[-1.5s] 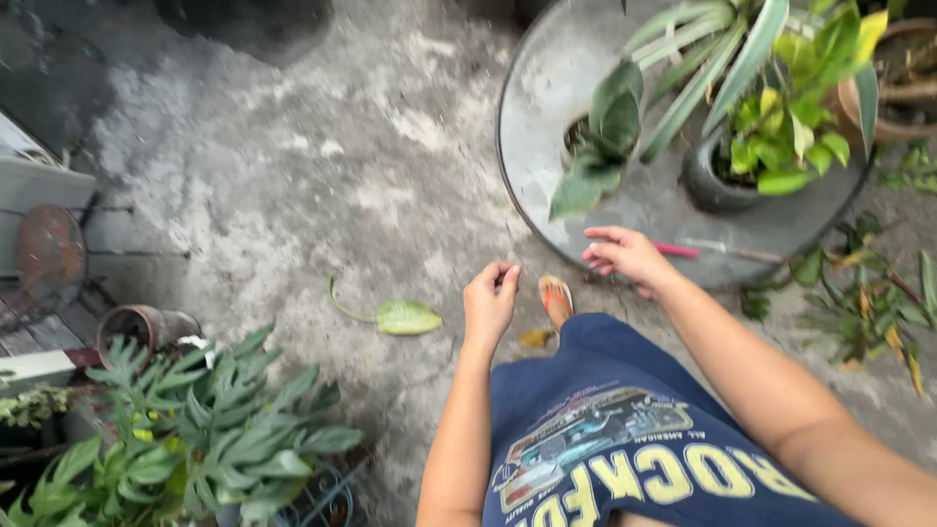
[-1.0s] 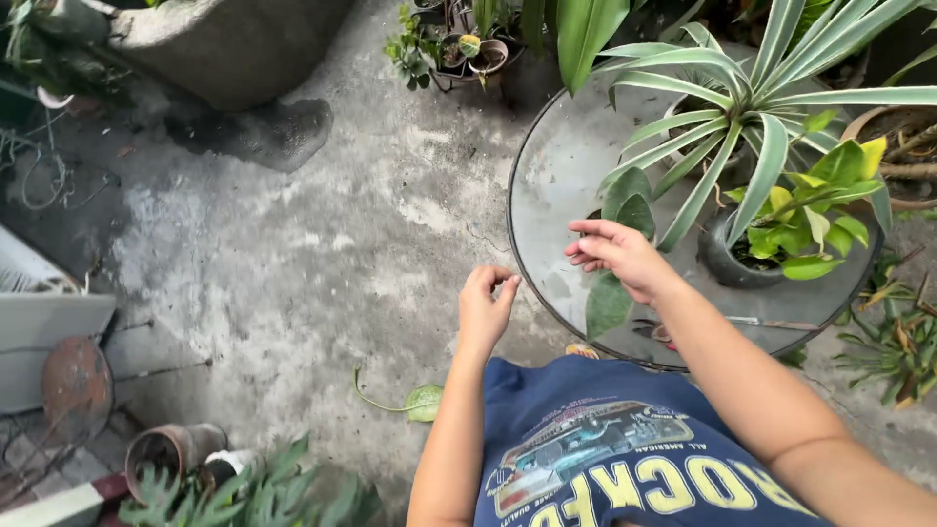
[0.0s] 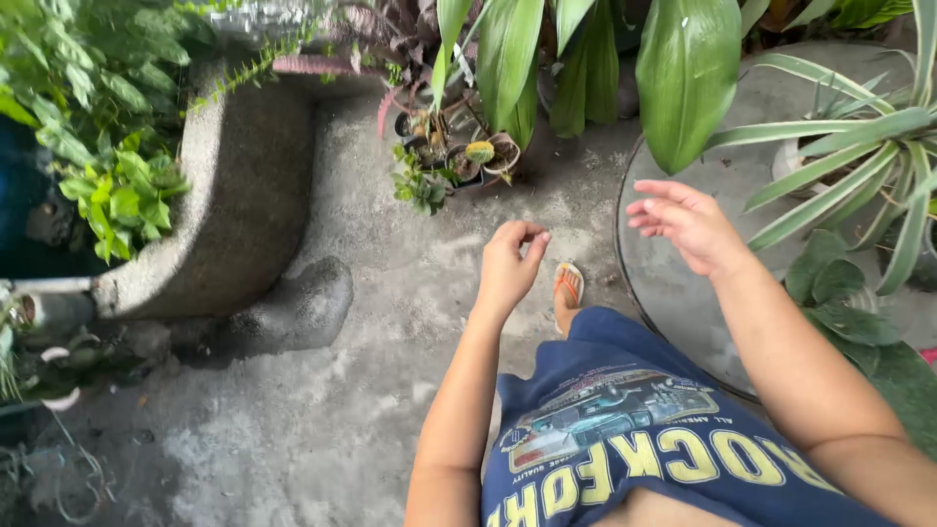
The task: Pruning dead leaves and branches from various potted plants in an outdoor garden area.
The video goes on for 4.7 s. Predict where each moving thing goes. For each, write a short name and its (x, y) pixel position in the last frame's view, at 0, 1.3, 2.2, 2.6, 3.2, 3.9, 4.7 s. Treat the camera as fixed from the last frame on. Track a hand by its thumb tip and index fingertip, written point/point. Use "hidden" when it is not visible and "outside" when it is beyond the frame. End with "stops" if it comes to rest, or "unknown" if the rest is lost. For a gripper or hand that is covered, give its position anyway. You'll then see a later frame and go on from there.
left hand: (545, 242)/(541, 239) outside outside outside outside stops
right hand: (650, 205)/(637, 188) outside outside outside outside outside outside

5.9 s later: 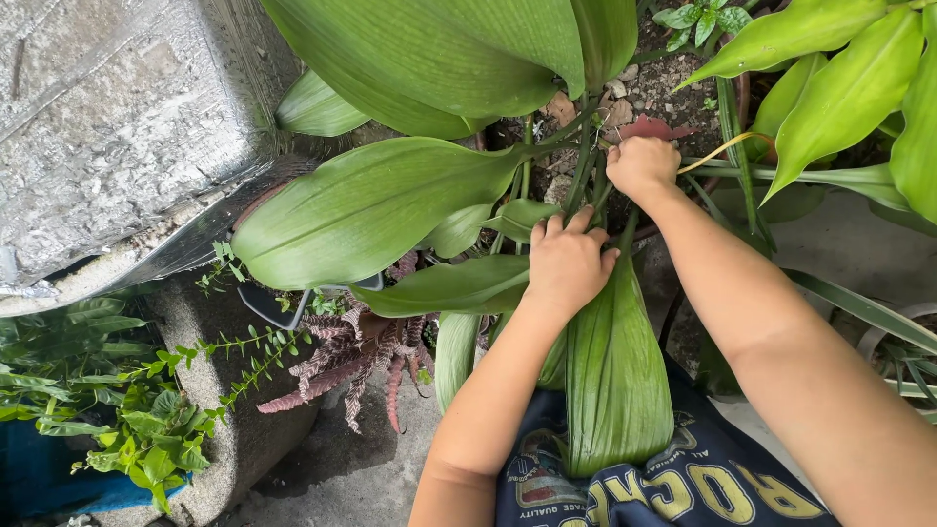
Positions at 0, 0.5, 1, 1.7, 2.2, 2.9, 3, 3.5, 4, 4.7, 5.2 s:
withered brown leaf with yellow stem: (739, 139) (746, 144) (752, 146) (751, 131) (757, 173) (716, 235) (706, 241) (640, 292) (657, 414) (636, 414) (636, 414)
left hand: (612, 257)/(601, 242) (609, 258)/(597, 244) (607, 259)/(597, 245) (623, 248)/(610, 232) (630, 256)/(622, 227) (649, 461)/(658, 453) (594, 517)/(619, 516) outside (643, 520)/(654, 514) (575, 505)/(582, 491) (465, 471)/(474, 452)
right hand: (614, 150)/(625, 160) (617, 153)/(625, 158) (617, 155)/(624, 162) (642, 146)/(656, 165) (638, 222)/(650, 224) (762, 411)/(789, 366) (695, 393)/(702, 359) (636, 516)/(634, 490) outside outside (626, 430)/(621, 392)

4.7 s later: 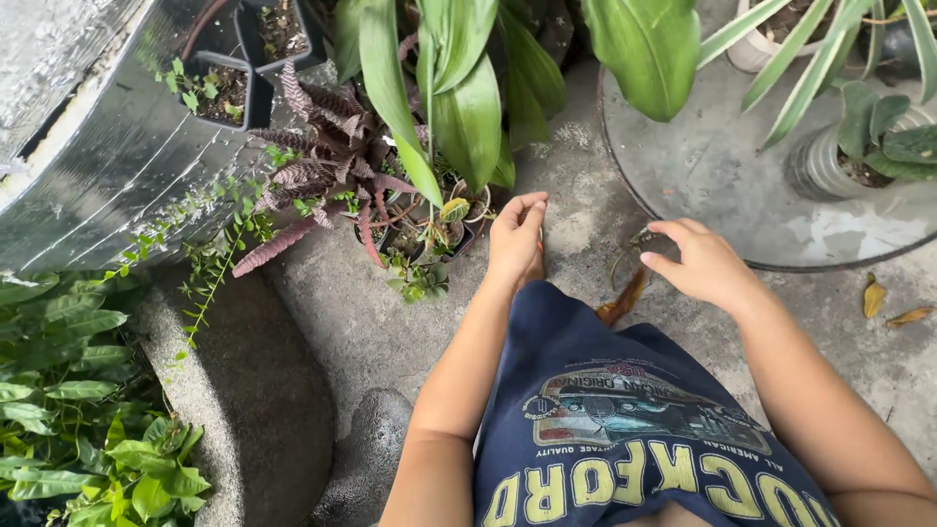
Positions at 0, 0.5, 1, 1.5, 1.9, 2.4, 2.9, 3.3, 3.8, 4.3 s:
long green flower stalk: hidden (425, 95) (449, 56) (471, 21) (454, 95) (459, 52) (471, 24) (476, 19) (501, 41) (536, 80)
dried tan flower heads: hidden hidden hidden hidden (511, 239) (534, 191) (548, 164) (551, 159) (580, 153) (640, 213)
left hand: (543, 205)/(547, 198) (410, 144)/(415, 133) (467, 84)/(439, 52) (480, 115)/(476, 73) (452, 70)/(454, 62) outside outside outside outside (498, 26)/(503, 19)
right hand: (647, 258)/(654, 227) (553, 107)/(545, 102) (499, 37)/(502, 42) outside outside outside outside outside/(482, 21) (547, 112)/(513, 104) (605, 161)/(586, 169)

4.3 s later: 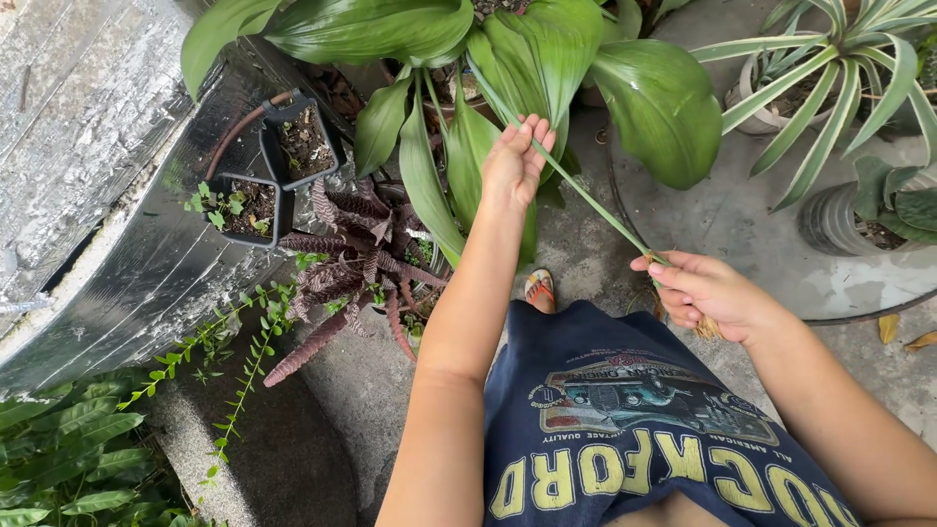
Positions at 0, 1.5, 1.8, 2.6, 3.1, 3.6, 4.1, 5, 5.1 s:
long green flower stalk: (564, 173) (565, 201) (567, 197) (588, 103) (443, 218) stops
dried tan flower heads: (700, 322) (709, 350) hidden hidden hidden hidden hidden hidden hidden
left hand: (524, 125)/(525, 116) (621, 254)/(638, 241) (627, 259)/(637, 241) (640, 142)/(606, 112) outside outside outside outside (510, 24)/outside
right hand: (656, 269)/(634, 272) (731, 295)/(715, 280) (725, 302)/(708, 282) (632, 72)/(621, 53) outside outside outside outside (642, 26)/(633, 17)

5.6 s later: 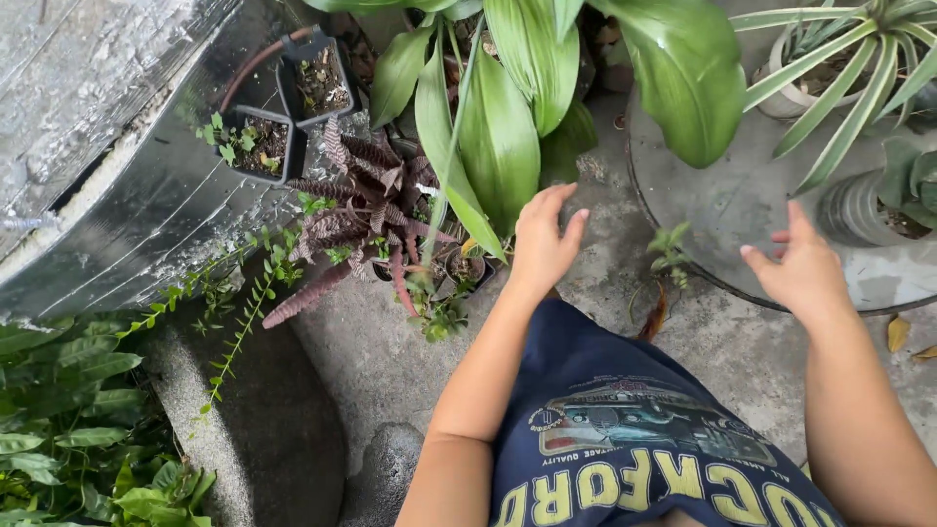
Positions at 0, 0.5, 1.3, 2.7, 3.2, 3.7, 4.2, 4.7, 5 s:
small weed with lobed leaves: (225, 138) (225, 138) (225, 138) (225, 138) (222, 136) (219, 134) (216, 132) (246, 126) (241, 131)
left hand: (584, 214)/(572, 186) (498, 233)/(490, 209) (602, 276)/(583, 229) (489, 269)/(493, 251) (415, 314)/(414, 312) (286, 307)/(286, 303) (226, 155)/(222, 144) (243, 135)/(242, 130) (237, 135)/(237, 132)
right hand: (744, 252)/(795, 202) (731, 309)/(753, 271) (443, 256)/(432, 219) (478, 234)/(499, 196) (421, 296)/(423, 258) (396, 334)/(395, 299) (279, 222)/(278, 196) (262, 177)/(261, 154) (264, 166)/(265, 148)

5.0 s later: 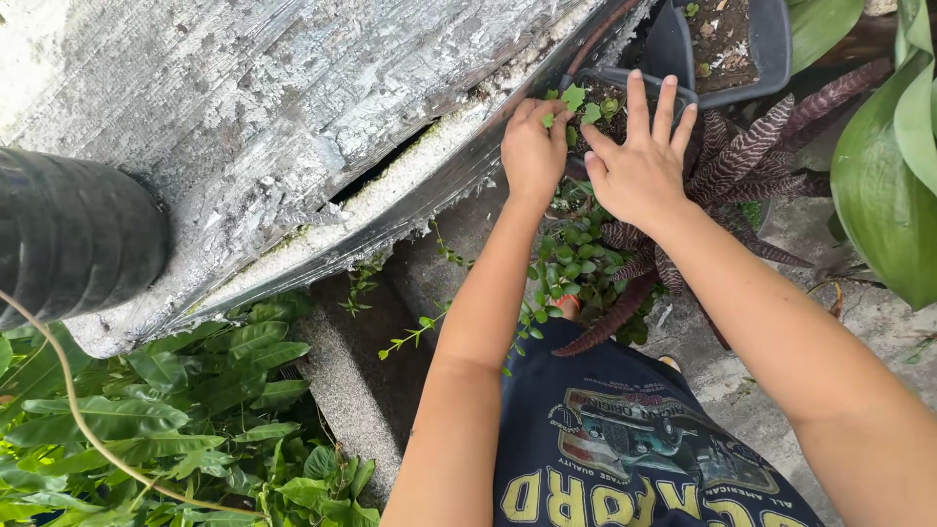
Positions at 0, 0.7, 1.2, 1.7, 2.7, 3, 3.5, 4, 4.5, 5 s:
small weed with lobed leaves: (570, 108) (577, 111) (610, 90) (647, 59) (708, 382) (764, 421) hidden hidden hidden hidden
left hand: (565, 114)/(561, 109) (574, 114)/(568, 112) (618, 90)/(610, 81) (658, 42)/(649, 27) (720, 398)/(716, 382) (757, 436)/(770, 418) (581, 226)/(579, 220) (572, 205)/(585, 192) (616, 196)/(625, 182) (599, 197)/(618, 182)
right hand: (592, 160)/(586, 132) (591, 152)/(595, 139) (613, 122)/(621, 125) (629, 152)/(639, 146) (743, 307)/(731, 293) (803, 392)/(791, 372) (743, 321)/(737, 303) (579, 281)/(577, 244) (575, 292)/(579, 258) (577, 285)/(580, 256)

